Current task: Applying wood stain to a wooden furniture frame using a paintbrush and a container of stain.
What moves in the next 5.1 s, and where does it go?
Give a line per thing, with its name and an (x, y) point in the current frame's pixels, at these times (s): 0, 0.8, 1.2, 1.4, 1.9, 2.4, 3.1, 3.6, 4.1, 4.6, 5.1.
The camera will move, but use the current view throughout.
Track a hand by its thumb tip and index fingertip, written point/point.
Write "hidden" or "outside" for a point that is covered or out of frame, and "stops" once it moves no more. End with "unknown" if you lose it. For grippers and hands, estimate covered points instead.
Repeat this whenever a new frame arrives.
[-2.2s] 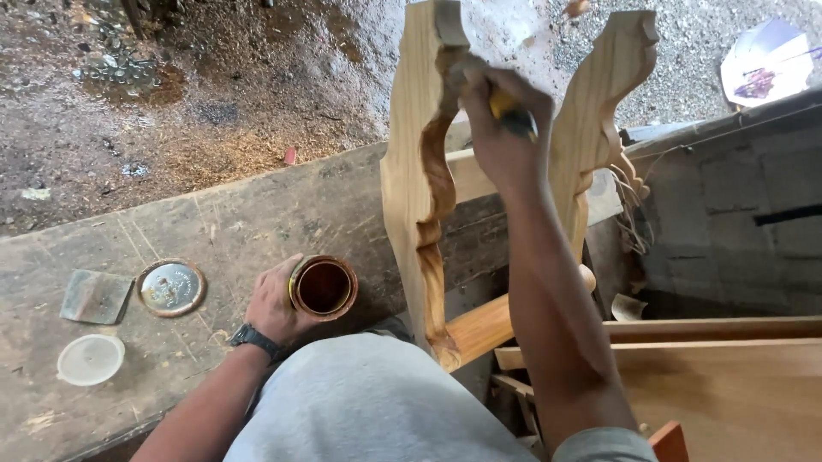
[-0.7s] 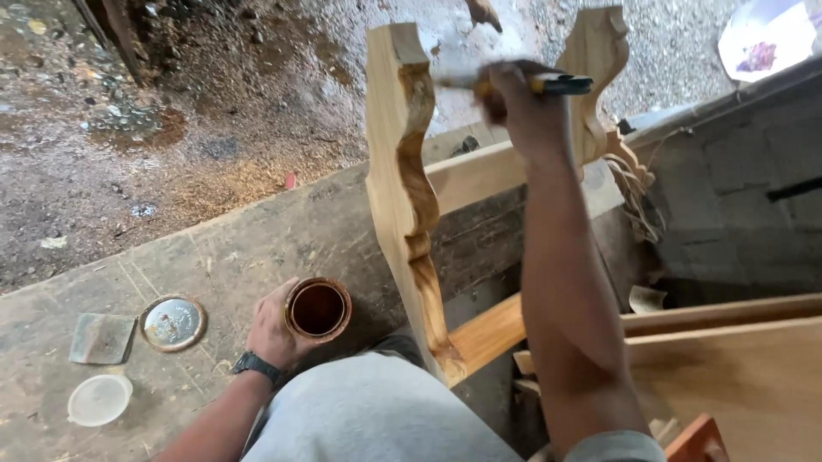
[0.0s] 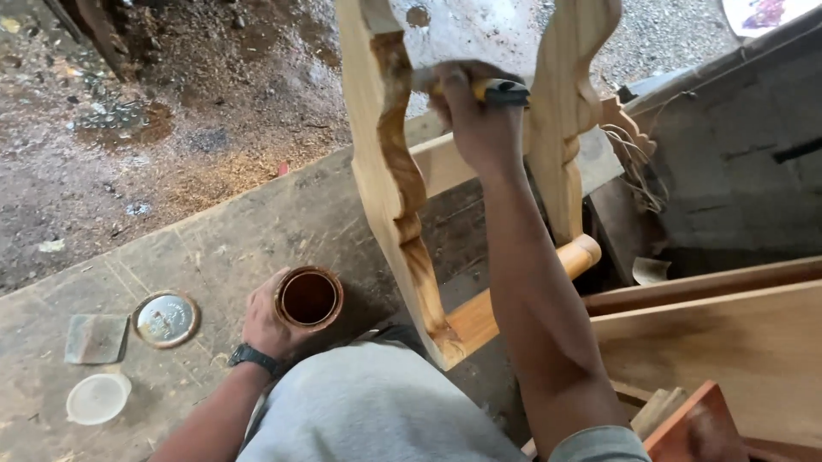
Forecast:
yellow-handled paintbrush: (473, 87) (477, 74) (424, 169) (428, 150) (389, 160) (390, 184) (400, 167) (454, 189) (465, 147) (403, 182) (452, 188)
right hand: (443, 75)/(428, 79) (464, 49)/(442, 62) (409, 157)/(403, 147) (413, 141)/(404, 120) (376, 155)/(369, 146) (379, 174)/(371, 159) (388, 166)/(383, 146) (432, 181)/(451, 156) (449, 146)/(460, 173) (380, 170)/(378, 161) (417, 170)/(424, 154)

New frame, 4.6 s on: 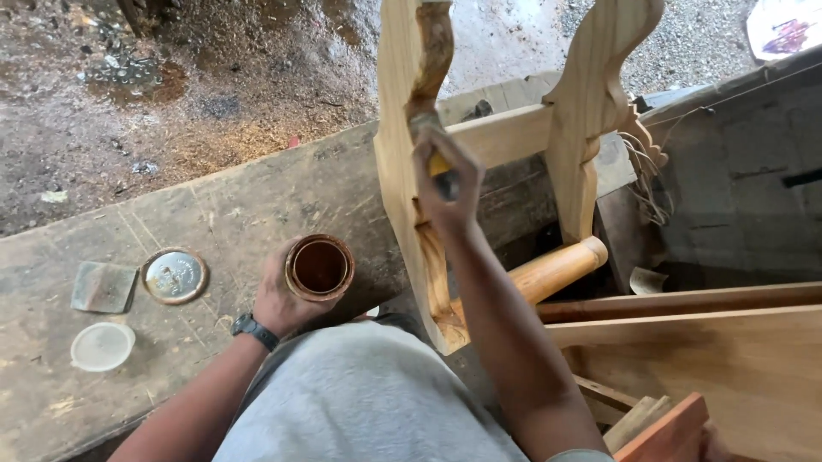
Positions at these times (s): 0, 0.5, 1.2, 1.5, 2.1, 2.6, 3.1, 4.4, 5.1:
yellow-handled paintbrush: (435, 157) (488, 165) (397, 238) (424, 247) (417, 266) (418, 276) (484, 177) (418, 181) (507, 89)
open can of wood stain: (319, 267) (331, 257) (341, 258) (356, 267) (355, 276) (344, 277) (303, 239) (291, 243) (290, 243)
left hand: (333, 296)/(308, 242) (341, 290)/(320, 231) (346, 294)/(326, 221) (360, 303)/(344, 228) (351, 312)/(344, 238) (344, 315)/(342, 239) (315, 273)/(288, 215) (305, 267)/(267, 221) (308, 269)/(274, 218)
right hand: (413, 143)/(414, 133) (456, 144)/(464, 128) (378, 243)/(374, 237) (418, 249)/(411, 240) (413, 283)/(400, 274) (413, 293)/(402, 282) (466, 180)/(465, 160) (408, 188)/(404, 176) (502, 85)/(505, 81)

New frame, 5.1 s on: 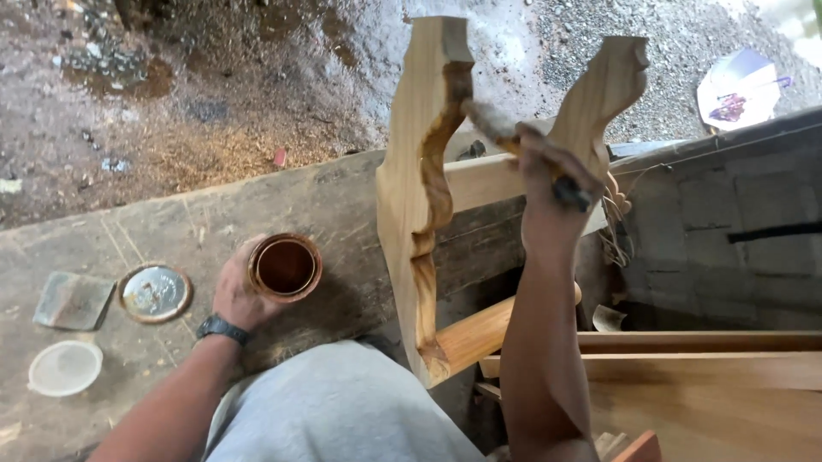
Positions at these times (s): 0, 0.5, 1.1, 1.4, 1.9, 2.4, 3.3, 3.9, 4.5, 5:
yellow-handled paintbrush: (527, 151) (546, 117) (487, 191) (504, 174) (555, 155) (527, 114) (529, 97) (506, 96) (540, 34) (509, 31)
right hand: (522, 147)/(525, 143) (555, 108)/(552, 103) (491, 190)/(488, 185) (510, 170)/(504, 162) (555, 146)/(563, 163) (519, 100)/(522, 97) (533, 80)/(527, 77) (501, 82)/(496, 74) (528, 4)/(526, 9) (498, 4)/(488, 19)

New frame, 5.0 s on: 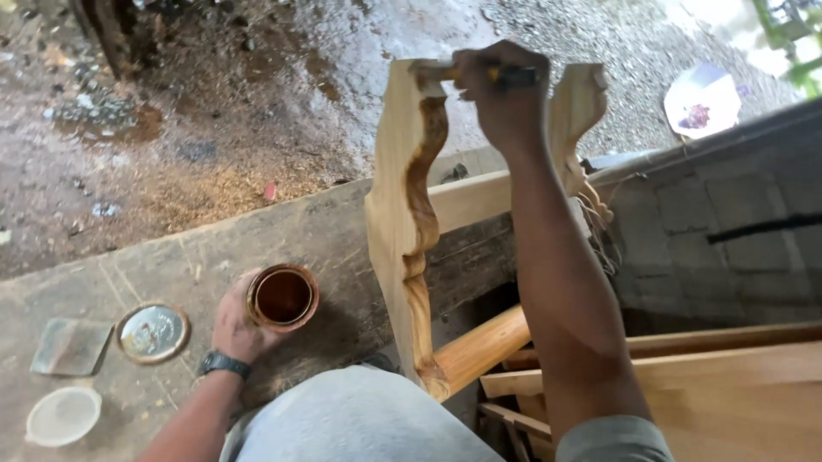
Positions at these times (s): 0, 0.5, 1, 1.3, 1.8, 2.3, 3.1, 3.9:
yellow-handled paintbrush: (475, 73) (489, 80) (503, 66) (520, 70) (501, 71) (488, 88) (444, 74) (521, 91)
right hand: (463, 51)/(456, 63) (477, 61)/(476, 70) (496, 47)/(489, 50) (503, 52)/(503, 61) (501, 50)/(495, 57) (469, 68)/(472, 79) (417, 81)/(423, 98) (516, 73)/(518, 85)

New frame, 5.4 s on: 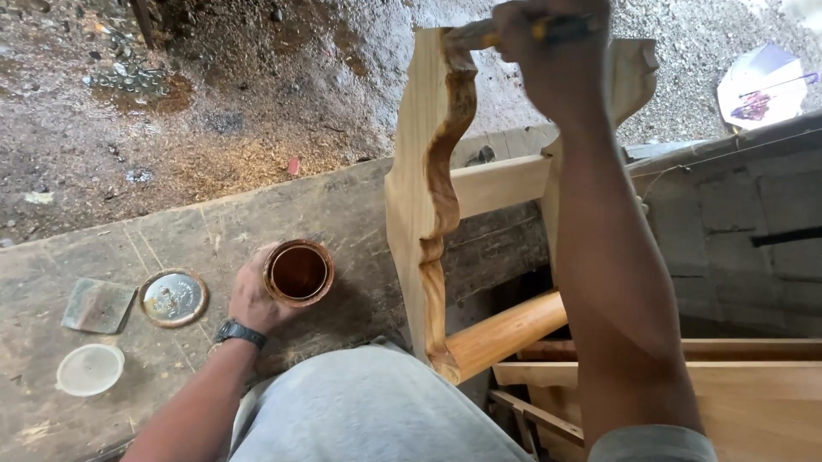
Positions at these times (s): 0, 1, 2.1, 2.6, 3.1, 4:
yellow-handled paintbrush: (516, 32) (504, 91) (506, 144) (491, 211) (491, 157) (496, 225)
right hand: (504, 12)/(494, 30) (483, 81)/(486, 82) (504, 140)/(504, 146) (477, 204)/(481, 210) (483, 151)/(487, 144) (487, 216)/(489, 217)

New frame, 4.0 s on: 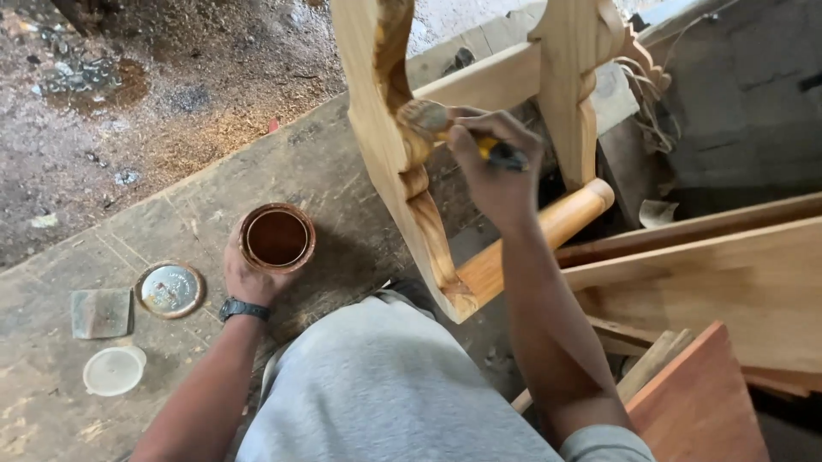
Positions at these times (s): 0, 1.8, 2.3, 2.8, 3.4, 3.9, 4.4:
yellow-handled paintbrush: (465, 136) (610, 265) (606, 223) (617, 283) (616, 214) (626, 211) hidden
left hand: (293, 253)/(258, 224) (347, 326)/(354, 336) (377, 311)/(366, 301) (505, 131)/(503, 84) (521, 100)/(531, 65) (563, 70)/(557, 27) (489, 143)/(438, 134)
right hand: (452, 128)/(455, 128) (631, 268)/(611, 270) (623, 219)/(610, 214) (641, 262)/(591, 252) (626, 207)/(612, 203) (621, 206)/(626, 201) unknown

